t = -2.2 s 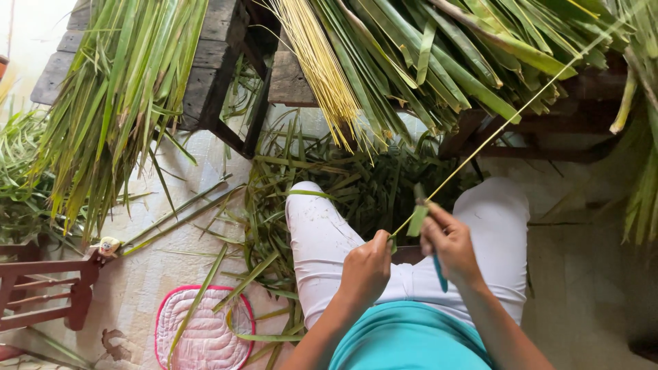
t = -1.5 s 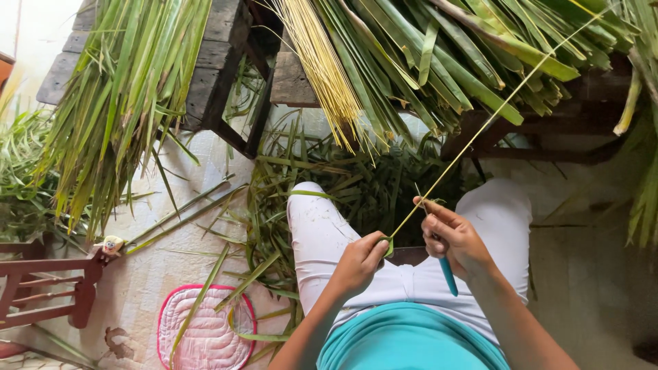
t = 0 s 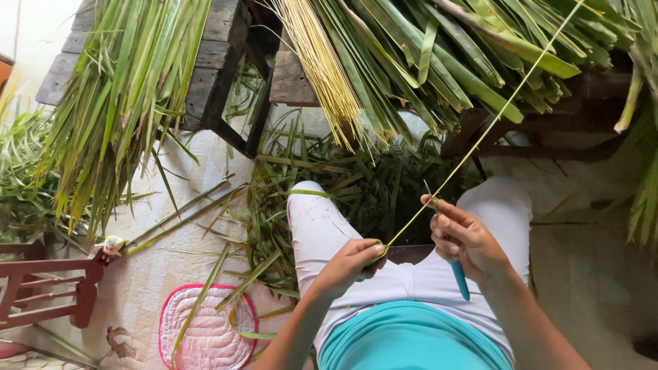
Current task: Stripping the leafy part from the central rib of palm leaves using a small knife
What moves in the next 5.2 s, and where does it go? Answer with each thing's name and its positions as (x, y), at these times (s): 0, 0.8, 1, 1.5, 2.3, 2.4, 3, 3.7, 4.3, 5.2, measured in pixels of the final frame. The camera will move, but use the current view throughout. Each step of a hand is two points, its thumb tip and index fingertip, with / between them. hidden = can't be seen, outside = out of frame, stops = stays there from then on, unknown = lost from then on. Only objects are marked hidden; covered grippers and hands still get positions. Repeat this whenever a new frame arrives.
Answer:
small knife with blue handle: (448, 243) (419, 278) (435, 252) (448, 239) (424, 253) (437, 243) (448, 252) (412, 270) (426, 250) (427, 230)
thin yellow palm rib: (493, 121) (505, 122) (496, 123) (493, 126) (499, 114) (514, 123) (479, 121) (344, 257) (374, 244) (389, 243)
left hand: (382, 247)/(379, 264) (383, 239)/(377, 259) (376, 242)/(369, 261) (369, 252)/(365, 268) (393, 242)/(401, 228) (382, 251)/(393, 239) (364, 261)/(374, 259) (379, 245)/(383, 235) (402, 266)/(403, 253) (397, 241)/(403, 237)
right hand: (442, 219)/(429, 196) (410, 252)/(398, 227) (427, 232)/(415, 207) (444, 217)/(431, 194) (419, 232)/(411, 209) (434, 223)/(425, 199) (446, 236)/(435, 208) (406, 251)/(396, 226) (421, 234)/(411, 212) (419, 234)/(440, 184)

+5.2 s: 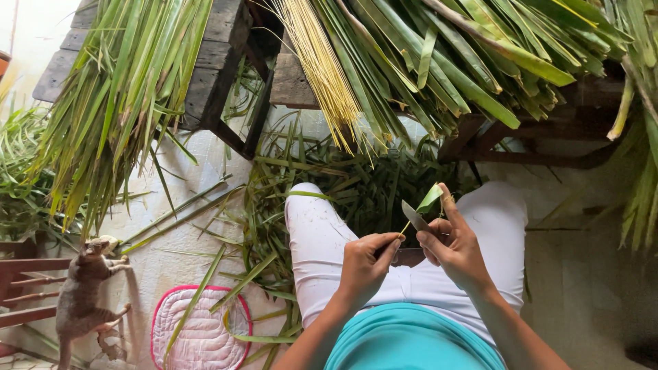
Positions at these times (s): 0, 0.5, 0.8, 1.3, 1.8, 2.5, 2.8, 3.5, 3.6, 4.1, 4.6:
small knife with blue handle: (429, 231) (408, 232) (418, 225) (421, 248) (423, 250) (418, 249) (418, 252) (414, 250) (425, 239) (415, 252) (420, 254)
thin yellow palm rib: (391, 244) (392, 244) (394, 243) (395, 237) (374, 226) (389, 232) (388, 232) (387, 228) (387, 236) (380, 236) (385, 240)
left hand: (398, 242)/(404, 238) (397, 248)/(403, 238) (396, 247)/(403, 244) (393, 249)/(395, 240) (369, 231)/(375, 228) (383, 240)/(392, 239) (384, 240)/(390, 238) (385, 237)/(392, 233) (385, 244)/(392, 241) (377, 244)/(385, 241) (379, 245)/(388, 243)
right hand: (421, 235)/(443, 186) (402, 251)/(409, 203) (416, 235)/(416, 205) (414, 231)/(406, 206) (417, 223)/(409, 214) (408, 231)/(404, 208) (407, 234)/(402, 210) (403, 233)/(396, 212) (415, 219)/(410, 198) (402, 232)/(398, 207) (408, 234)/(402, 211)

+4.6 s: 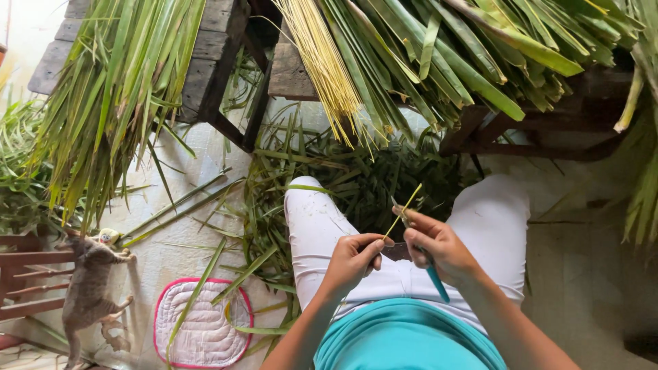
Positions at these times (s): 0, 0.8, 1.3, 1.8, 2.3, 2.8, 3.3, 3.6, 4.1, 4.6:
small knife with blue handle: (422, 251) (456, 222) (433, 241) (437, 238) (442, 236) (438, 241) (434, 222) (436, 216) (428, 224) (420, 169)
thin yellow palm rib: (386, 236) (379, 243) (385, 241) (389, 239) (351, 137) (334, 66) hidden hidden hidden hidden
left hand: (380, 242)/(389, 240) (374, 250)/(381, 247) (381, 251)/(386, 246) (382, 247)/(392, 242) (372, 161)/(370, 165) (357, 118)/(356, 116) (384, 168)/(402, 138) (382, 174)/(400, 149) (377, 159)/(386, 150) (376, 150)/(382, 154)
right hand: (410, 230)/(403, 207) (452, 200)/(445, 175) (426, 218)/(418, 197) (432, 216)/(425, 192) (437, 212)/(431, 192) (433, 218)/(424, 204) (427, 204)/(422, 188) (428, 198)/(422, 183) (420, 205)/(414, 192) (402, 151)/(405, 139)

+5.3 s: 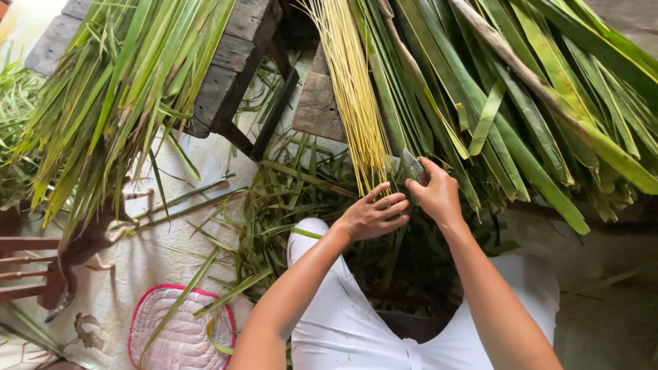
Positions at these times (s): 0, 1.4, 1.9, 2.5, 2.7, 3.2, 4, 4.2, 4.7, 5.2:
small knife with blue handle: (419, 177) (436, 184) (438, 190) (447, 184) (455, 178) (474, 192) (472, 188) (474, 195) (457, 204) (452, 209)
bundle of yellow palm ribs: (351, 87) (344, 75) (350, 64) (348, 65) (348, 65) (348, 65) (348, 65) (348, 65) (349, 67) (355, 70)
narrow green palm leaflet: (389, 111) (392, 106) (395, 100) (393, 97) (389, 96) (391, 100) (394, 126) stops
long green palm leaflet: hidden hidden hidden hidden hidden hidden (427, 94) (439, 105) (433, 110) (426, 113)
left hand: (404, 215)/(405, 215) (378, 143)/(379, 124) (372, 128)/(357, 99) (434, 178)/(404, 157) (427, 177)/(405, 167) (423, 179)/(425, 158) (398, 185)/(375, 165) (365, 153)/(331, 146) (383, 146)/(370, 155) (392, 156)/(381, 160)
right hand: (407, 184)/(418, 161) (421, 195)/(434, 172) (423, 197)/(433, 177) (433, 193)/(435, 191) (440, 185)/(445, 174) (451, 188)/(466, 166) (453, 193)/(459, 168) (455, 202)/(463, 176) (445, 212)/(452, 187) (436, 213)/(444, 190)

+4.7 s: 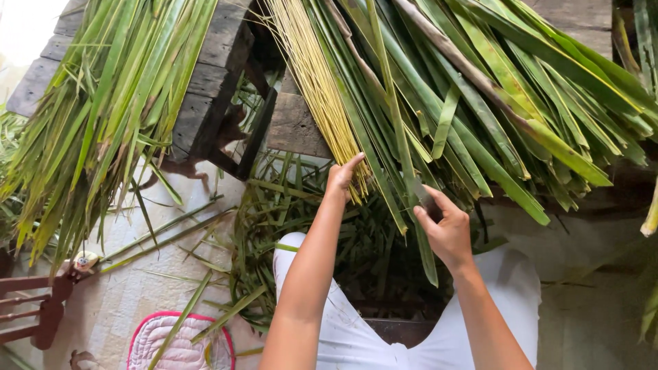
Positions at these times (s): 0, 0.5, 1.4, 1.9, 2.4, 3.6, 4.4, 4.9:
small knife with blue handle: (427, 202) (423, 208) (407, 208) (407, 212) (409, 238) (378, 319) (395, 307) (407, 327)
bundle of yellow palm ribs: (318, 84) (322, 87) (312, 104) (311, 100) (313, 107) stops
long green palm leaflet: (396, 118) (390, 121) (381, 121) (379, 119) (383, 139) (445, 186) (442, 175) (459, 186)
left hand: (360, 155)/(350, 164) (369, 163)/(360, 168) (332, 172)/(325, 179) (303, 194)/(319, 194) (387, 281)/(406, 291) (375, 314)/(376, 324) (382, 317)/(383, 335) (372, 330)/(374, 338)
right hand: (416, 211)/(420, 188) (408, 213)/(413, 191) (396, 214)/(400, 192) (390, 217)/(397, 193) (395, 228)/(401, 202) (376, 323)/(374, 330) (397, 310)/(388, 288) (399, 316)/(387, 284)

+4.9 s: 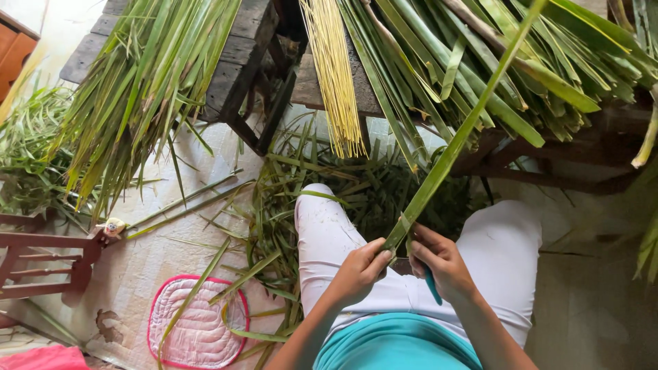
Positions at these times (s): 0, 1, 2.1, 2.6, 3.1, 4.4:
small knife with blue handle: (419, 257) (433, 240) (411, 258) (422, 250) (426, 248) (444, 242)
long green palm leaflet: (469, 123) (486, 144) (440, 150) (427, 189) (400, 219) (341, 208)
left hand: (388, 256)/(390, 265) (380, 245)/(379, 231) (384, 242)/(392, 220) (361, 253)/(370, 228) (364, 257)/(376, 241) (340, 209)/(346, 231)
right hand: (412, 247)/(401, 221) (429, 215)/(434, 194) (405, 231)/(409, 205) (418, 224)/(425, 200) (424, 221)/(428, 196) (446, 216)/(451, 190)

